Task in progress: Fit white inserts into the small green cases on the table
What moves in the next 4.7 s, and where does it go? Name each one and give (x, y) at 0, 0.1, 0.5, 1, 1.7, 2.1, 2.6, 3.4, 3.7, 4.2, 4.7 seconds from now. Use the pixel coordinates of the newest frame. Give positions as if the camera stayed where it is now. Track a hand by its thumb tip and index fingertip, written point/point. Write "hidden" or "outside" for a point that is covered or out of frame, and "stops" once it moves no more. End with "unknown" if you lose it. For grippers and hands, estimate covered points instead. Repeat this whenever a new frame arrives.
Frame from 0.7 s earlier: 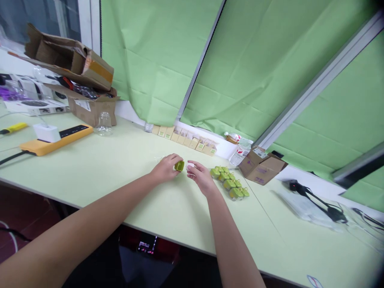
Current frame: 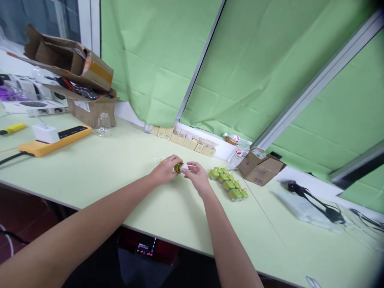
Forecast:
small green case cap: (178, 168) (178, 167) (178, 168) (176, 167) (178, 167) (178, 166) (177, 166) (176, 164) (177, 164) (182, 164) (195, 164)
left hand: (178, 171)/(184, 165) (178, 170)/(184, 164) (177, 170)/(183, 165) (177, 169)/(183, 164) (178, 170)/(185, 163) (176, 168)/(183, 162) (176, 168)/(181, 162) (178, 169)/(184, 160) (181, 168)/(184, 157) (189, 170)/(190, 158) (176, 165)/(174, 145)
right hand: (183, 169)/(187, 164) (183, 169)/(188, 165) (182, 169)/(185, 165) (181, 168)/(182, 161) (184, 172)/(183, 164) (183, 170)/(182, 163) (182, 170)/(181, 162) (180, 169)/(186, 158) (192, 163)/(192, 162) (190, 164)/(183, 167) (198, 161)/(196, 162)

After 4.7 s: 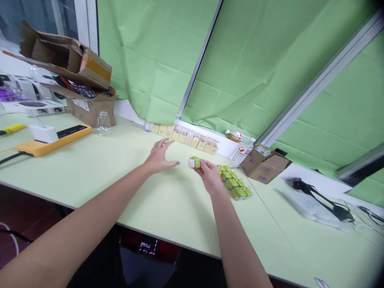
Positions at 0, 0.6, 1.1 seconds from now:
small green case cap: (196, 162) (185, 168) (187, 178)
small clear plastic case base: hidden (180, 178) (186, 183)
left hand: (177, 164)/(174, 143) (180, 182)/(183, 173) (181, 178)/(182, 167)
right hand: (199, 160)/(198, 161) (189, 166)/(186, 165) (191, 174)/(191, 177)

